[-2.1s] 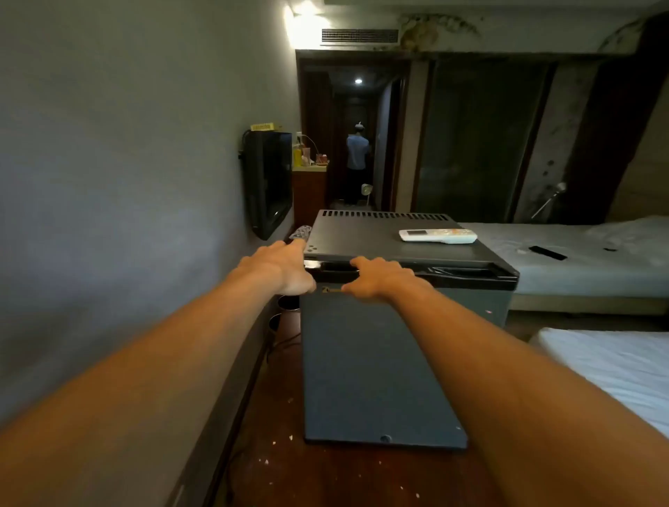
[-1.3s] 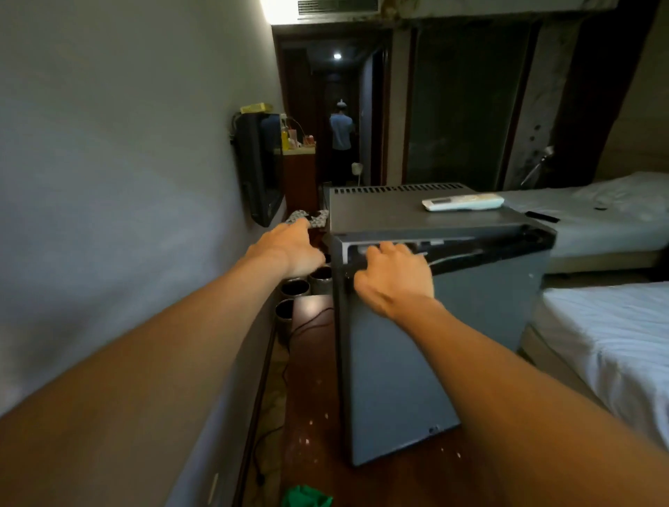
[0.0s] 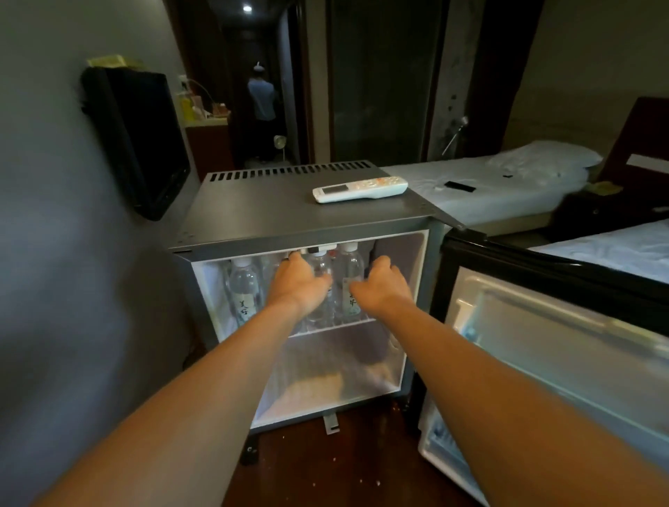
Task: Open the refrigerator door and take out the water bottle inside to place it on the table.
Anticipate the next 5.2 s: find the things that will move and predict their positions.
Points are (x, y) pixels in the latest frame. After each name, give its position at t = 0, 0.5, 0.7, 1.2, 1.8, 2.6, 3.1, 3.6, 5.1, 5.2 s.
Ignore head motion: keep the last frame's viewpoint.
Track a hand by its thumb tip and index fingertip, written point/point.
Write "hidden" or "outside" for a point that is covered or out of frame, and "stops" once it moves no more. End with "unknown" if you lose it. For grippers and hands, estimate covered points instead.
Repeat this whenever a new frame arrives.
clear water bottle with white cap: (321, 290) (326, 288) (324, 289) (272, 385) (152, 500) outside stops
clear water bottle with white cap: (350, 282) (352, 286) (352, 288) (311, 369) (201, 483) (201, 478) stops
clear water bottle with white cap: (245, 293) (245, 293) (245, 293) (245, 293) (245, 293) (245, 293) (245, 293) (253, 299) outside outside
clear water bottle with white cap: (275, 280) (275, 280) (275, 280) (275, 280) (275, 280) (275, 280) (275, 280) (283, 297) (268, 499) (267, 497)
left hand: (328, 272)/(303, 263) (335, 247)/(318, 265) (335, 257)/(316, 267) (284, 353)/(274, 339) (171, 474)/(161, 458) (206, 393)/(206, 386) (261, 286)/(237, 259) (259, 269)/(237, 258) outside/(219, 489) outside/(219, 488)
right hand: (352, 281)/(374, 266) (337, 253)/(346, 257) (343, 257)/(356, 257) (285, 340)/(308, 318) (198, 466)/(205, 438) (217, 412)/(245, 404) (280, 283)/(307, 261) (271, 265)/(281, 261) (249, 494)/(260, 454) (246, 491)/(257, 452)

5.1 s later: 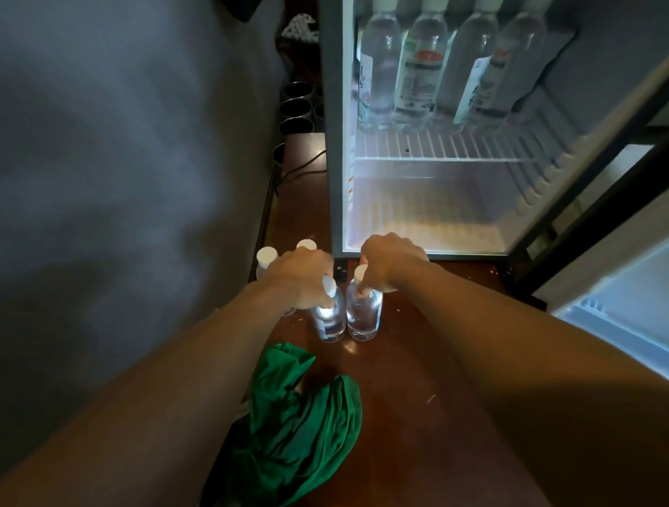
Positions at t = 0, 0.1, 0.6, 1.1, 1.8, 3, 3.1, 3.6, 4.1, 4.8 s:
clear water bottle with white cap: (467, 65) (467, 65) (467, 65) (467, 65) (466, 95) (418, 324) (408, 329) (383, 343) (384, 343) (385, 329)
clear water bottle with white cap: (509, 65) (509, 65) (509, 65) (509, 65) (512, 82) (463, 311) (457, 320) (433, 335) (425, 348) (423, 332)
left hand: (332, 304)/(327, 281) (330, 303)/(327, 280) (367, 233)/(359, 228) (443, 36)/(412, 11) (511, 16)/(464, 48) (441, 315)/(436, 287) (425, 323)/(423, 297) (391, 329)/(393, 309) (393, 340)/(401, 314) (425, 64)/(401, 35)
right hand: (354, 293)/(365, 265) (350, 290)/(361, 263) (363, 226)/(375, 218) (505, 63)/(524, 43) (517, 25)/(511, 34) (459, 289)/(468, 260) (458, 302)/(465, 275) (434, 326)/(441, 297) (428, 340)/(443, 317) (472, 97)/(483, 76)

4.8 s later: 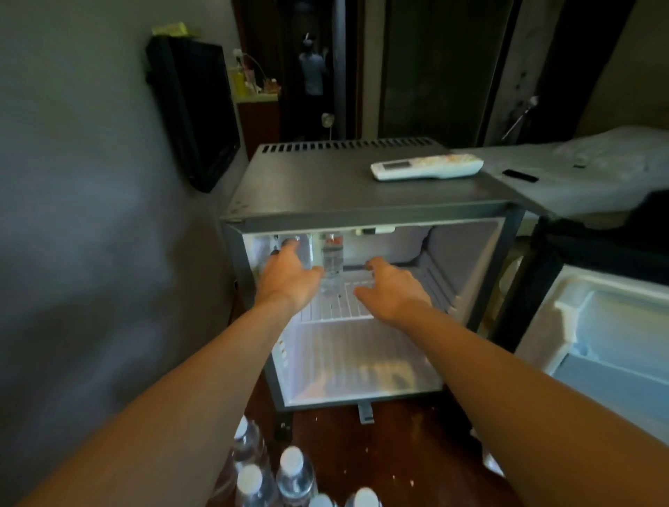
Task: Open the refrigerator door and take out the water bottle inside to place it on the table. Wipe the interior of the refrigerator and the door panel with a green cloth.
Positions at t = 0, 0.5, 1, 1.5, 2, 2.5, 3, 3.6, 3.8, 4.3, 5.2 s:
clear water bottle with white cap: (299, 256) (302, 268) (320, 274) (341, 365) outside outside outside outside stops
clear water bottle with white cap: (332, 259) (327, 265) (358, 262) (393, 379) outside outside outside stops
left hand: (319, 265)/(302, 243) (310, 224)/(300, 235) (332, 264)/(325, 255) (370, 333)/(350, 325) (411, 500)/(377, 480) outside outside outside outside outside (107, 385)/(94, 354)
right hand: (357, 287)/(366, 266) (319, 233)/(330, 234) (341, 255)/(357, 247) (358, 328)/(389, 328) (403, 484)/(437, 469) outside outside outside outside outside outside

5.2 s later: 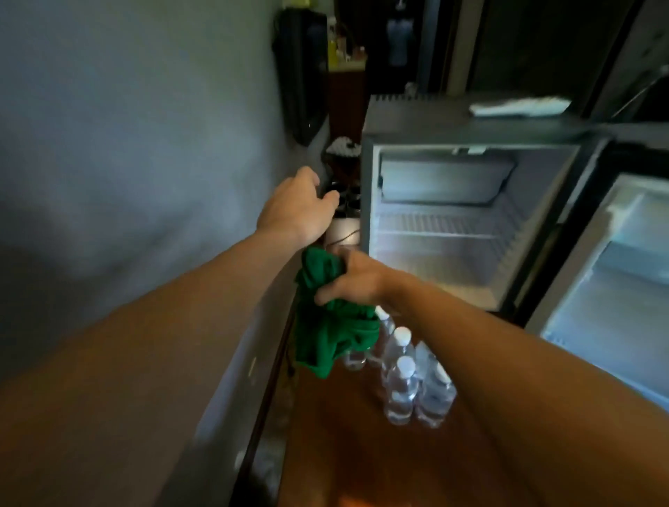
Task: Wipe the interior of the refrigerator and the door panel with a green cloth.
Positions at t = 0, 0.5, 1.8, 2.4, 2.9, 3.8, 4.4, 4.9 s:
green cloth: (332, 314) (481, 237) (413, 301) (411, 309) (403, 307) (439, 312) (458, 310) (413, 301)
left hand: (335, 187)/(318, 181) (440, 178)/(422, 174) (425, 213)/(420, 198) (425, 216)/(416, 199) stops
right hand: (315, 305)/(323, 268) (477, 213)/(497, 196) (384, 274)/(393, 267) (407, 301)/(398, 284) (396, 288)/(389, 281) (437, 306)/(431, 289) (452, 293)/(451, 278) (383, 276)/(389, 266)

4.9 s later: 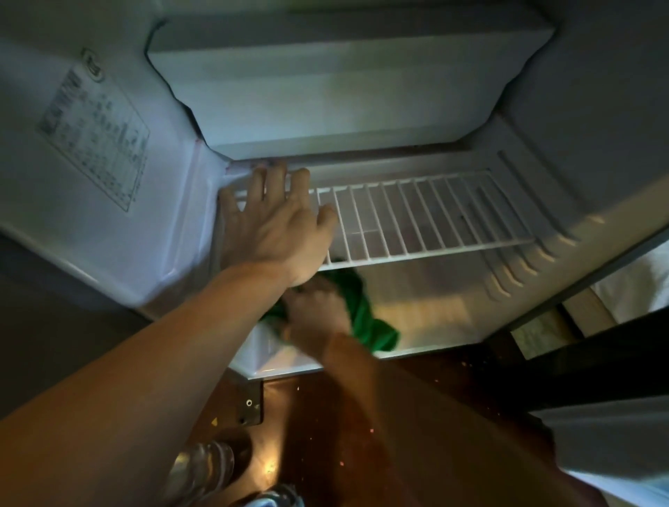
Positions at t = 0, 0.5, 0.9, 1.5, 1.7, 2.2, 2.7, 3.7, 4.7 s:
green cloth: (340, 310) (423, 289) (336, 306) (249, 366) (280, 351) (514, 192) (442, 206) (437, 194) (70, 231)
left hand: (327, 200)/(303, 163) (327, 203)/(295, 164) (326, 196)/(302, 157) (316, 207)/(307, 166) (312, 207)/(304, 168) (290, 195)/(273, 213) unknown
right hand: (272, 323)/(282, 291) (403, 314)/(412, 279) (285, 285)/(304, 280) (248, 290)/(241, 274) (265, 282)/(259, 271) (522, 55)/(516, 59) (365, 194)/(385, 164) (434, 180)/(448, 133) outside/(49, 52)

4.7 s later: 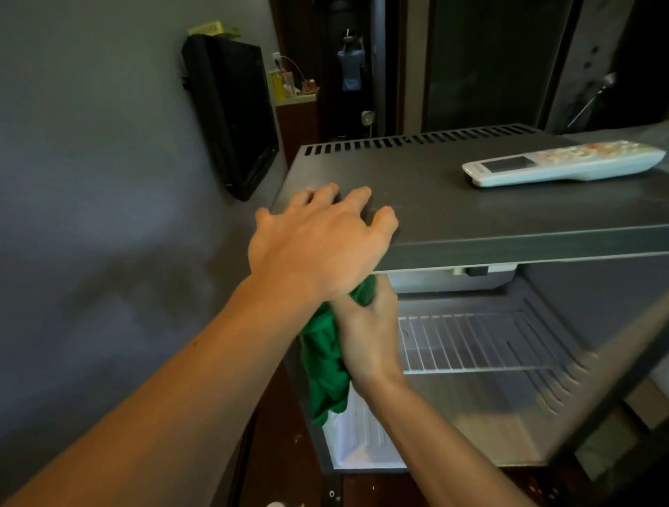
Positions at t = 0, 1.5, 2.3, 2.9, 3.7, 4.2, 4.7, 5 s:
green cloth: (329, 345) (532, 309) (471, 351) (477, 416) (422, 431) (418, 433) (515, 351) (522, 412)
left hand: (385, 200)/(368, 177) (409, 199)/(364, 195) (406, 192)/(375, 177) (405, 340)/(389, 311) (421, 332)/(412, 298) (414, 332)/(409, 302) stops
right hand: (319, 283)/(328, 283) (525, 348)/(516, 322) (457, 384)/(448, 344) (469, 408)/(477, 379) (396, 420)/(387, 396) (424, 443)/(412, 431) (472, 373)/(470, 353) (509, 427)/(503, 417)

